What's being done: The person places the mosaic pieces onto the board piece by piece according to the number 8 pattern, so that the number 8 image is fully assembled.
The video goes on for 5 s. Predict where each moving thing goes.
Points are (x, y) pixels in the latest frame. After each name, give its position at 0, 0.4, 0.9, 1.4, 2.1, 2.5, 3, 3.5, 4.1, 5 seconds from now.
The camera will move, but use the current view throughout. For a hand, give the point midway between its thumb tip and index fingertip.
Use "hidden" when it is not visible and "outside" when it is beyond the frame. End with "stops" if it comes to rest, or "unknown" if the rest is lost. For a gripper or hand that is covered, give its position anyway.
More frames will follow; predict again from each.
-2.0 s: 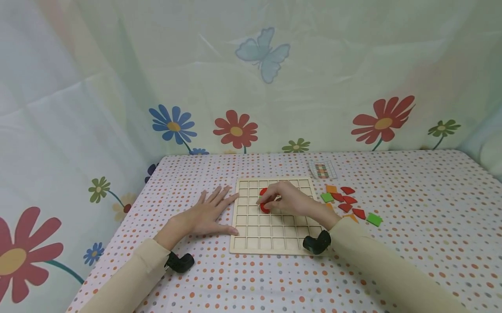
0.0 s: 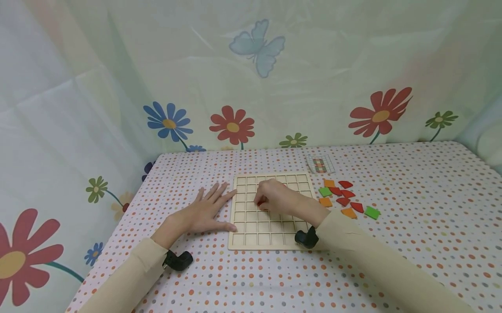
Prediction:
orange square mosaic piece: (349, 213) (349, 213) (349, 213) (349, 213) (348, 215) (344, 214) (304, 203) (274, 204) stops
right hand: (268, 208) (269, 208) (287, 208) (350, 217) (357, 217) (352, 217) (314, 203) (283, 201) (282, 203) (306, 197)

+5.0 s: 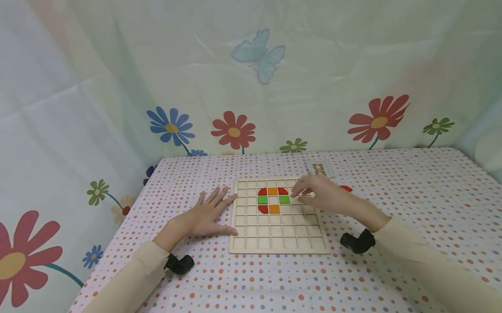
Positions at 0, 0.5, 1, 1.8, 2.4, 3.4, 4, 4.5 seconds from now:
red quarter-circle mosaic piece: (357, 212) (357, 212) (354, 209) (351, 207) (332, 208) (289, 205) (285, 209) (284, 210)
right hand: (306, 201) (362, 206) (365, 211) (361, 211) (340, 213) (299, 203) (295, 205) (294, 207)

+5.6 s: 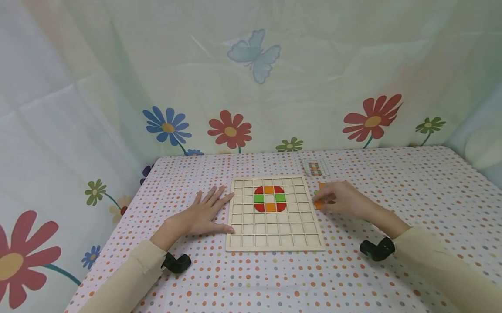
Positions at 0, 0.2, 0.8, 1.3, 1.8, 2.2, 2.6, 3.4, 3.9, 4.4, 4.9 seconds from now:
orange square mosaic piece: (319, 204) (319, 204) (320, 205) (307, 202) (271, 216) stops
right hand: (327, 206) (327, 206) (327, 206) (314, 203) (280, 213) (279, 215) (278, 215) (301, 218) (343, 206) (347, 208) (351, 211)

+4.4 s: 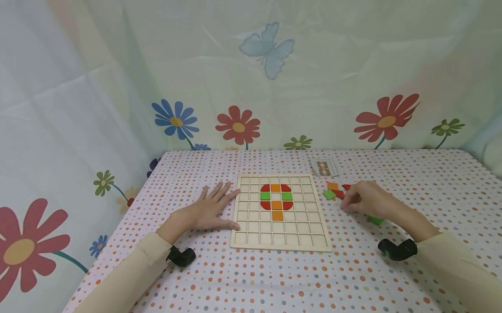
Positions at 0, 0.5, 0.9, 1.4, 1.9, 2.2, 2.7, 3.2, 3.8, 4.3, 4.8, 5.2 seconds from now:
red quarter-circle mosaic piece: (346, 206) (351, 210) (355, 213) (354, 210) (307, 208) (291, 214) stops
right hand: (355, 210) (360, 213) (366, 216) (362, 214) (315, 209) (300, 214) (296, 214) (296, 215) (311, 207) (355, 196) (364, 198) (365, 199)

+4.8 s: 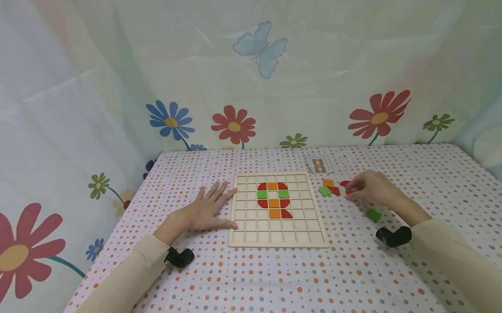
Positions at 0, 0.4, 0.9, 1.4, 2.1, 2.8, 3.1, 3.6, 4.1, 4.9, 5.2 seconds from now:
red quarter-circle mosaic piece: (350, 191) (350, 192) (342, 193) (286, 203) (263, 215) stops
right hand: (359, 194) (360, 195) (352, 196) (297, 204) (273, 215) (273, 215) (272, 216) (289, 218) (377, 210) (382, 213) (382, 214)

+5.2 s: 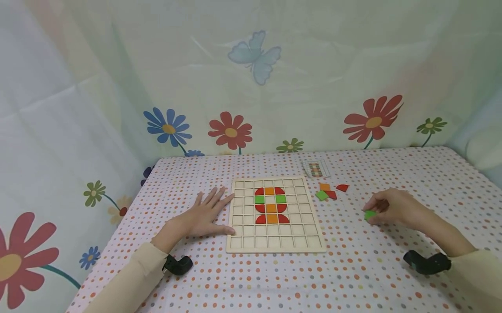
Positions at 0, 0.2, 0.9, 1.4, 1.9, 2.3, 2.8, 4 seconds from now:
green square mosaic piece: (369, 215) (370, 215) (291, 226) (286, 230) stops
right hand: (379, 217) (380, 218) (299, 225) (292, 228) (292, 230) (292, 230) (293, 230) (330, 196)

